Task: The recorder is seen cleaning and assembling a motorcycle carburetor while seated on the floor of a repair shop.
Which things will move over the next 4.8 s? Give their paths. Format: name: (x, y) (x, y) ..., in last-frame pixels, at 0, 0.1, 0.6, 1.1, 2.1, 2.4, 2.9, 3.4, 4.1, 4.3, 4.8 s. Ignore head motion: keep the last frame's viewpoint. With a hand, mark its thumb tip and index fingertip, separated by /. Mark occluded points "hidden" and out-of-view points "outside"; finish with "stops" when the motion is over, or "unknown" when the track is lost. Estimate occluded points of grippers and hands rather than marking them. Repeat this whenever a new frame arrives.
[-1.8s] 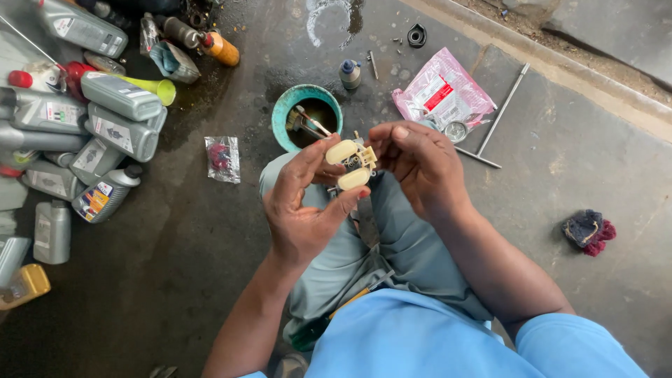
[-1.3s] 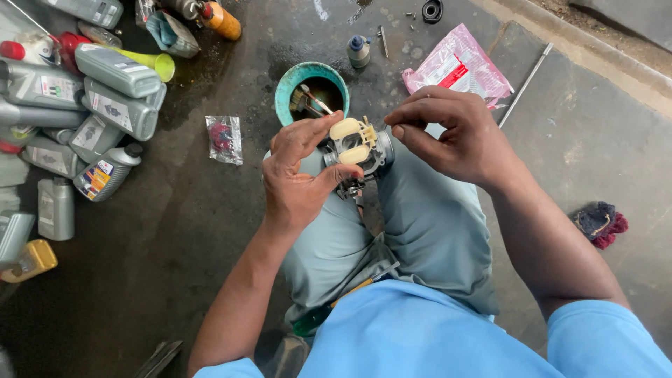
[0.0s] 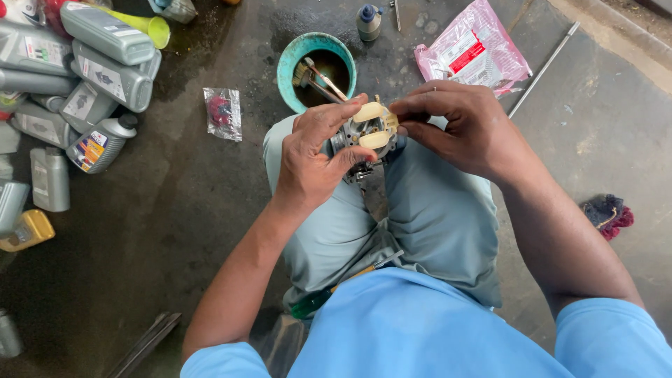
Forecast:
left hand: (375, 158)/(358, 107) (375, 158)/(361, 101) (367, 161)/(364, 101) (364, 156)/(360, 104) stops
right hand: (402, 130)/(393, 107) (402, 130)/(393, 110) (407, 136)/(395, 118) (406, 134)/(402, 115) (408, 137)/(398, 118) (405, 139)/(395, 118) (404, 136)/(397, 118) (402, 136)/(396, 117) (390, 124)/(392, 118) stops

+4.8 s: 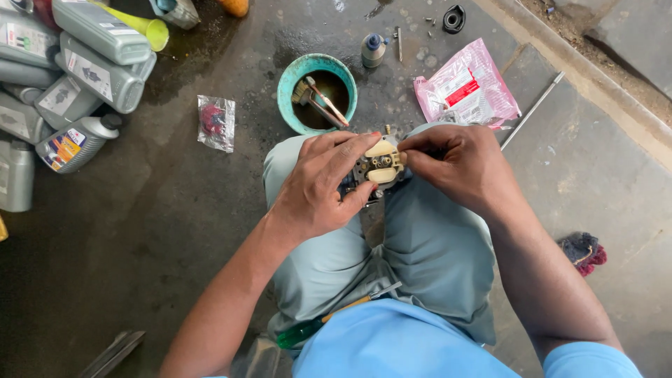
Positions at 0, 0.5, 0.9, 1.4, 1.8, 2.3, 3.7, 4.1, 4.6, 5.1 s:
cream plastic carburetor float: (383, 162) (384, 161) (384, 162) (383, 163) (383, 163) (385, 162) (379, 154) (407, 161) (393, 154) (394, 155)
left hand: (371, 185)/(377, 133) (371, 187)/(377, 133) (371, 187)/(378, 135) (370, 187)/(379, 136) (371, 187)/(381, 136) (367, 185)/(372, 141) (360, 176)/(358, 125) (394, 182)/(400, 147) (393, 181)/(380, 127) (399, 186)/(377, 125)
right hand: (407, 157)/(402, 148) (409, 156)/(405, 147) (408, 155)/(402, 148) (408, 154)/(405, 145) (405, 156)/(408, 148) (412, 153)/(409, 144) (405, 154)/(409, 144) (448, 123)/(441, 115) (467, 112)/(459, 100) (425, 145)/(414, 131)

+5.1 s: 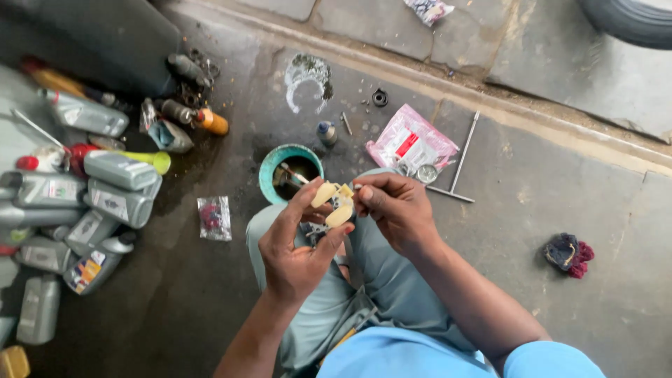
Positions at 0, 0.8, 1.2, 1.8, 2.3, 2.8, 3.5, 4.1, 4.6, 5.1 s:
cream plastic carburetor float: (334, 204) (337, 214) (338, 214) (339, 202) (340, 208) (339, 207) (338, 213) (312, 201) (322, 205) (326, 209)
left hand: (349, 227)/(312, 186) (349, 232)/(321, 190) (347, 236)/(319, 191) (348, 224)/(318, 181) (347, 228)/(314, 188) (346, 229)/(315, 188) (344, 233)/(313, 193) (325, 225)/(294, 183) (329, 229)/(304, 183) (334, 235)/(310, 187)
right hand: (368, 191)/(358, 184) (358, 200)/(348, 209) (358, 200)/(358, 213) (361, 192)/(349, 198) (361, 198)/(350, 204) (361, 194)/(357, 203) (360, 198)/(341, 202) (377, 175)/(369, 150) (351, 205)/(336, 185) (352, 210)/(339, 194)

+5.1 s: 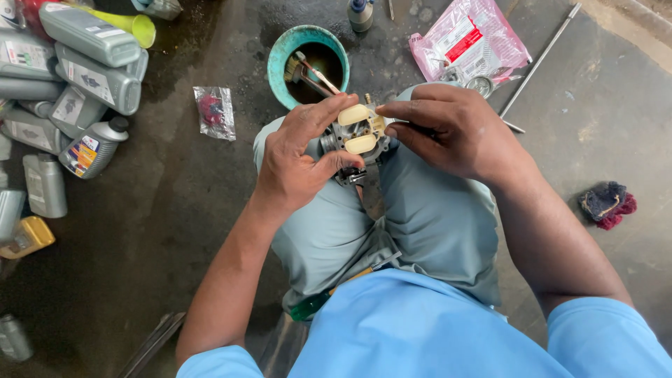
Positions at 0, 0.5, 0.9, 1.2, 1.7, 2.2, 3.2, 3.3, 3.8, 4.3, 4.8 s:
metal carburetor body: (355, 142) (355, 144) (356, 143) (356, 145) (354, 146) (353, 147) (350, 153) stops
left hand: (364, 163)/(344, 95) (354, 158)/(351, 99) (355, 159)/(344, 103) (353, 161)/(343, 103) (351, 160)/(340, 104) (354, 166)/(340, 107) (355, 165)/(349, 120) (352, 165)/(346, 120) (352, 165)/(344, 121) (347, 163)/(343, 118) (344, 164)/(342, 119)
right hand: (392, 134)/(380, 110) (391, 136)/(379, 113) (393, 137)/(381, 115) (395, 139)/(380, 118) (402, 140)/(377, 118) (401, 141)/(380, 123) (400, 134)/(389, 125) (400, 134)/(388, 125) (405, 134)/(386, 124) (409, 134)/(385, 122) (410, 135)/(396, 130)

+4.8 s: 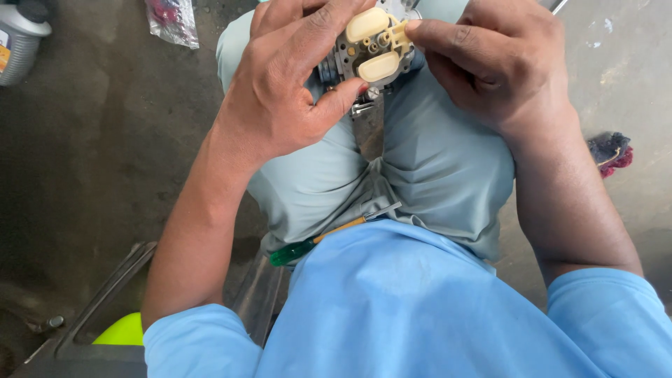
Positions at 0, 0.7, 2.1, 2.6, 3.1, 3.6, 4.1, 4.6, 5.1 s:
metal carburetor body: (370, 56) (371, 50) (381, 46) (383, 43) (381, 42) (381, 40) (382, 37) (383, 40) (371, 34)
left hand: (348, 84)/outside (351, 82)/(368, 32) (359, 85)/(371, 14) (352, 87)/(368, 19) (358, 82)/(371, 13) (357, 83)/(371, 33) (358, 83)/(367, 31) (354, 84)/(363, 21) (357, 84)/(368, 1)
right hand: (440, 47)/(424, 36) (435, 55)/(420, 40) (441, 40)/(431, 28) (443, 44)/(427, 28) (423, 60)/(412, 41) (421, 61)/(410, 38) (428, 58)/(421, 35) (423, 59)/(417, 38) (478, 12)/outside

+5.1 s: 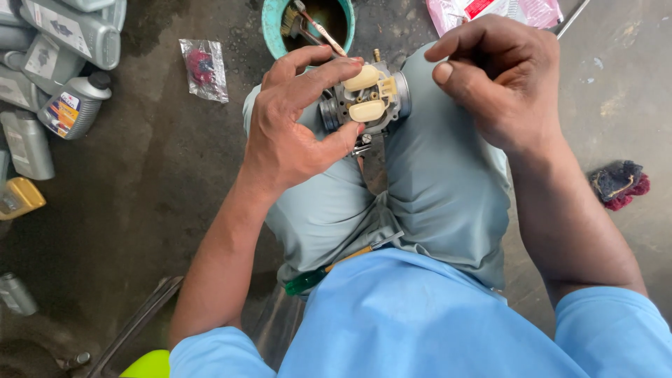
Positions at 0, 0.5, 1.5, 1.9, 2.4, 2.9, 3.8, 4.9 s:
cream plastic carburetor float: (369, 92) (349, 103) (367, 115) (368, 114) (378, 114) (379, 116) (357, 85) (364, 91)
left hand: (354, 128)/(357, 68) (338, 132)/(328, 69) (361, 144)/(339, 81) (360, 147)/(353, 98) (379, 148)/(362, 95) (381, 150)/(353, 87) (361, 127)/(332, 62) (359, 128)/(345, 55)
right hand: (449, 68)/(439, 59) (382, 107)/(382, 88) (401, 108)/(390, 98) (406, 104)/(403, 89) (414, 109)/(408, 91) (417, 110)/(406, 84) (417, 96)/(400, 78) (415, 102)/(397, 81)

